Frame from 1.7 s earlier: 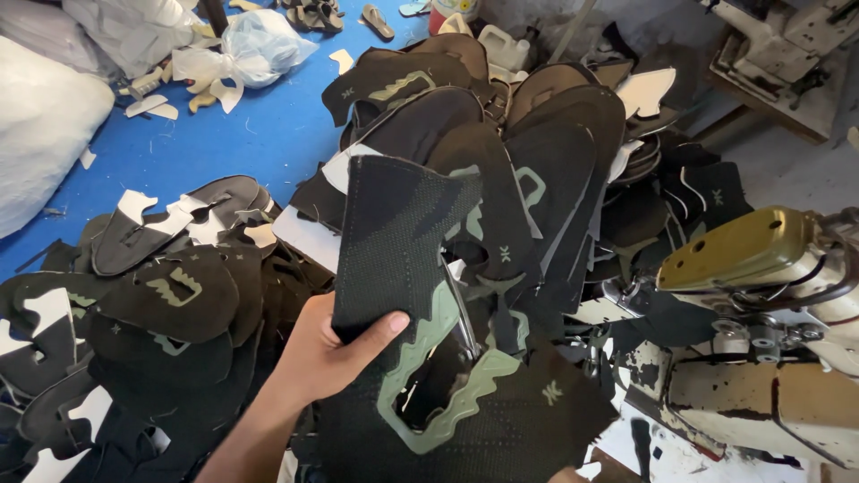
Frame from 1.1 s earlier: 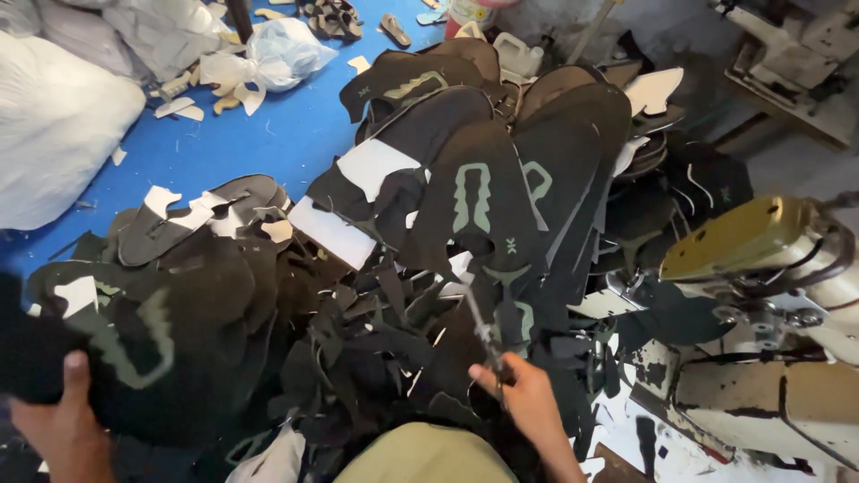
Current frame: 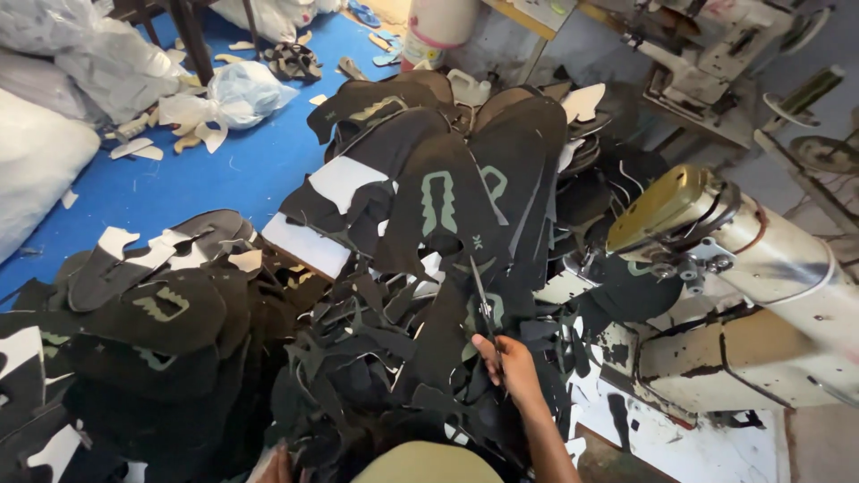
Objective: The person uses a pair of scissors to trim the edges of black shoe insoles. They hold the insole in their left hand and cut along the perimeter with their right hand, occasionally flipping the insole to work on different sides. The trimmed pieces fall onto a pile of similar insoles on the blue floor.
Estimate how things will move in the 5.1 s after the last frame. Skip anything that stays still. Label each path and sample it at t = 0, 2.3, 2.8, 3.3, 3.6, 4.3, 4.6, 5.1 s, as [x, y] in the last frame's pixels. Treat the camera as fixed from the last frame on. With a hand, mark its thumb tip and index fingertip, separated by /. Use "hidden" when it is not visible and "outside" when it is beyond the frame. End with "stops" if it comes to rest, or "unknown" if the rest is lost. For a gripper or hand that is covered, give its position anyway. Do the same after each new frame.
metal scissors with black handles: [487, 317] [491, 317] [490, 337] [503, 335] [514, 354] [471, 355] [468, 344] [479, 346]
black shoe upper with green trim: [438, 204] [438, 204] [438, 204] [438, 204] [438, 204] [434, 198] [422, 206] [424, 188]
right hand: [477, 339]/[493, 362] [481, 339]/[493, 358] [485, 362]/[491, 372] [491, 366]/[502, 383] [503, 388]/[512, 402] [470, 393]/[488, 403] [462, 380]/[476, 392] [470, 385]/[478, 392]

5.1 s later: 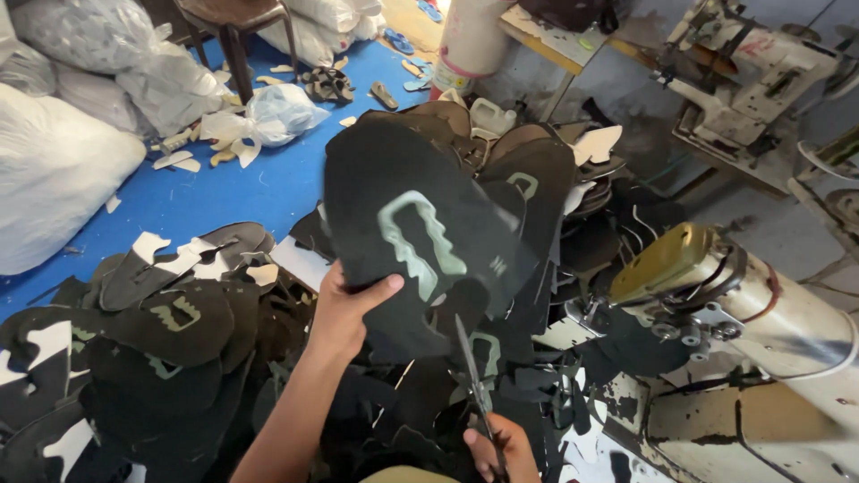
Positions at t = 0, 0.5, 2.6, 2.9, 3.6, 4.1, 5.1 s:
metal scissors with black handles: [479, 392] [495, 437] hidden [469, 363] [458, 379] stops
black shoe upper with green trim: [419, 241] [442, 270] [435, 272] [436, 266] [444, 261] [430, 272] [448, 282]
left hand: [397, 281]/[387, 250] [427, 316]/[422, 285] [442, 335]/[439, 316] [415, 311]/[421, 299] [420, 309]/[421, 298] [405, 315]/[411, 301] [409, 310]/[411, 285]
right hand: [467, 433]/[475, 441] [474, 449]/[465, 402] unknown

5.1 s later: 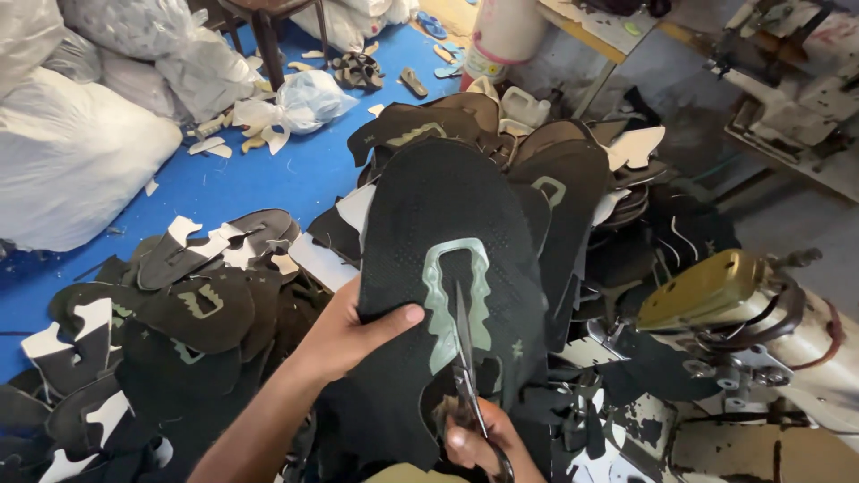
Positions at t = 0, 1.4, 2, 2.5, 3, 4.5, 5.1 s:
metal scissors with black handles: [467, 376] [467, 370] [477, 369] [478, 374] [470, 383] [488, 356] [482, 368]
black shoe upper with green trim: [454, 288] [460, 315] [460, 303] [456, 308] [453, 319] [473, 315] [462, 323]
left hand: [415, 313]/[419, 285] [428, 325]/[433, 283] [423, 304]/[425, 268] [418, 309]/[418, 259] [421, 317]/[420, 277] [434, 313]/[430, 258] [437, 320]/[443, 281]
right hand: [456, 436]/[455, 436] [462, 426]/[460, 417] [456, 414]/[459, 420] [459, 415]/[464, 427] [461, 431]/[455, 423] [484, 425]/[454, 391] [480, 423]/[456, 362]

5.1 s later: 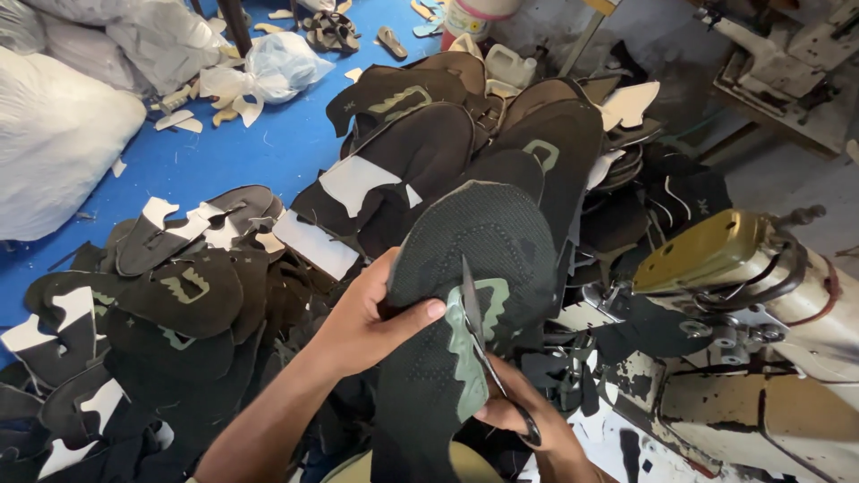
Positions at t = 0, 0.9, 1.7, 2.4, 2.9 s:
metal scissors with black handles: [482, 352] [499, 336] [480, 321] [498, 297] [487, 313]
black shoe upper with green trim: [463, 311] [494, 298] [485, 306] [485, 310] [487, 321]
left hand: [437, 309]/[441, 267] [433, 292]/[436, 241] [444, 331]/[446, 304] [458, 339]/[452, 301] [434, 344]/[437, 285]
right hand: [483, 408]/[454, 346] [507, 383]/[474, 336] [519, 402]/[490, 336] [467, 395]/[464, 376] [467, 399]/[468, 384]

